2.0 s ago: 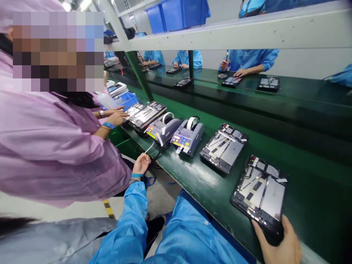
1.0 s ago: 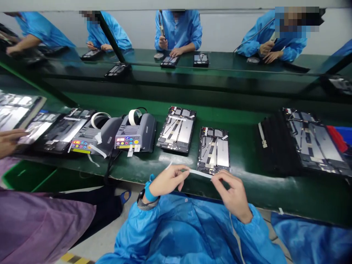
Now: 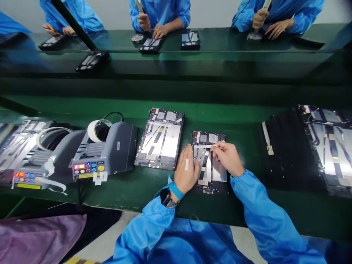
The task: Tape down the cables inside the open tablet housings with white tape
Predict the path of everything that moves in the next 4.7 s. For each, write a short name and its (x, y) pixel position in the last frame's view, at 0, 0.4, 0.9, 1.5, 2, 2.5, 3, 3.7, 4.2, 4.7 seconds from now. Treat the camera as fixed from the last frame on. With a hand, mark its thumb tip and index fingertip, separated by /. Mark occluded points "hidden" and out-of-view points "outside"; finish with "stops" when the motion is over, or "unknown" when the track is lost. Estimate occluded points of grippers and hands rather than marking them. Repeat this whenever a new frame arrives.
left hand: (197, 161)/(192, 145) (197, 161)/(194, 144) (196, 160)/(193, 144) (196, 158)/(194, 144) (196, 156)/(195, 144) (193, 147)/(191, 139) (192, 147)/(191, 138) (214, 172)/(212, 157) stops

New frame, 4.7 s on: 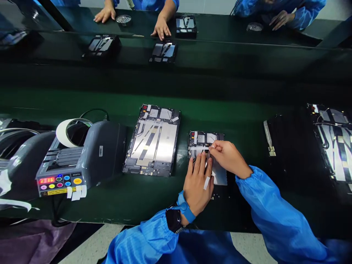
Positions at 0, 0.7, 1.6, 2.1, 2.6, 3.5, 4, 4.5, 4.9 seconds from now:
left hand: (212, 176)/(211, 158) (212, 178)/(212, 161) (155, 177)/(175, 173) (212, 177)/(210, 159) stops
right hand: (210, 149)/(214, 155) (204, 149)/(207, 154) (212, 154)/(214, 160) (212, 151)/(214, 155) (215, 151)/(215, 156) (215, 151)/(215, 155) (213, 161)/(209, 152) (202, 160)/(196, 151) (195, 160)/(193, 150)

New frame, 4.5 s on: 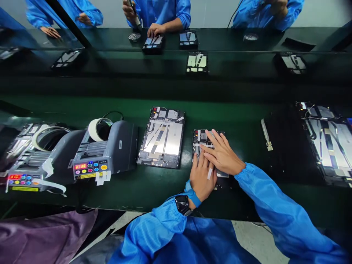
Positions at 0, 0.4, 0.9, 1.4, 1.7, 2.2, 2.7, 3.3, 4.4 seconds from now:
open tablet housing: (211, 159) (211, 159) (211, 159) (211, 159) (211, 159) (211, 159) (211, 159) (218, 166) (165, 133)
long white tape strip: (200, 144) (200, 144) (200, 144) (200, 144) (200, 144) (200, 144) (200, 144) (212, 146) (164, 120)
left hand: (215, 169)/(213, 155) (215, 169)/(214, 155) (215, 169)/(214, 155) (213, 169)/(212, 156) (208, 162)/(206, 148) (198, 153)/(194, 142) (195, 145)/(194, 142) (208, 181)/(194, 161) (150, 143)/(142, 135)
right hand: (205, 154)/(200, 146) (199, 154)/(196, 145) (198, 154)/(196, 144) (207, 152)/(201, 144) (217, 154)/(212, 145) (235, 168)/(230, 162) (233, 170)/(228, 162) (230, 185)/(236, 167) (170, 152)/(183, 136)

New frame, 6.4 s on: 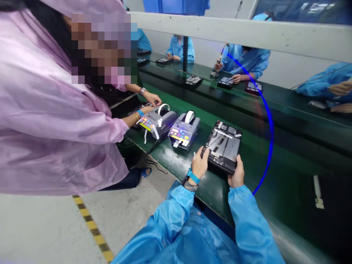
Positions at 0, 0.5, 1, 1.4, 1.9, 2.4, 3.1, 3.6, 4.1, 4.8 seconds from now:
open tablet housing: outside outside outside outside outside outside outside outside outside (280, 195)
short white tape piece: hidden hidden (174, 145) (175, 144) (176, 145) (175, 144) (275, 204) outside outside (346, 246)
left hand: (205, 148)/(204, 145) (186, 169)/(186, 164) (167, 182)/(171, 183) (170, 180)/(171, 183) (169, 142)/(175, 132) (169, 144)/(175, 132) (228, 181)/(231, 179) outside/(350, 206) outside (256, 211)/(254, 186)
right hand: (236, 154)/(230, 149) (224, 168)/(225, 165) (172, 141)/(173, 148) (175, 142)/(172, 148) (175, 144)/(171, 147) (172, 146)/(168, 150) (268, 207)/(266, 206) outside outside (313, 233)/(328, 237)

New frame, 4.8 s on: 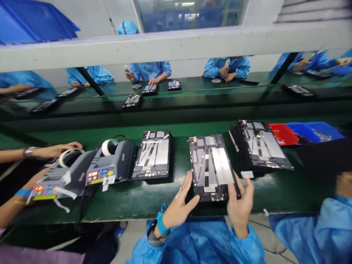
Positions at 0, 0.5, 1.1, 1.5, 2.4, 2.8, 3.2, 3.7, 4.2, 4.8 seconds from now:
open tablet housing: (211, 166) (201, 177) stops
short white tape piece: (247, 175) (233, 185) (207, 188) (199, 182) (205, 175) (207, 172) (208, 172) (205, 170) (209, 154) (209, 155)
left hand: (198, 196)/(193, 172) (185, 200)/(185, 183) (207, 171)/(208, 168) (201, 167)/(201, 161) (202, 177)/(202, 159) (204, 170)/(204, 165) (203, 171)/(201, 161) (201, 169)/(195, 161) (205, 164)/(209, 158) (203, 163)/(209, 156)
right hand: (231, 181)/(242, 174) (225, 191)/(229, 187) (205, 189)/(208, 199) (197, 181)/(201, 192) (193, 181)/(199, 184) (208, 176)/(212, 183) (207, 175)/(205, 173) (211, 168)/(211, 172) (215, 158)/(212, 154) (215, 159)/(212, 156)

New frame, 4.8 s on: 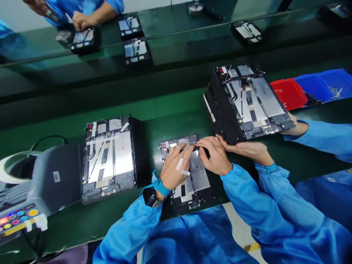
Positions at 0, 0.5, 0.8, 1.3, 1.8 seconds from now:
right hand: (202, 149)/(197, 145) (201, 150)/(195, 144) (200, 149)/(196, 144) (195, 146)/(199, 147) (194, 145)/(197, 147)

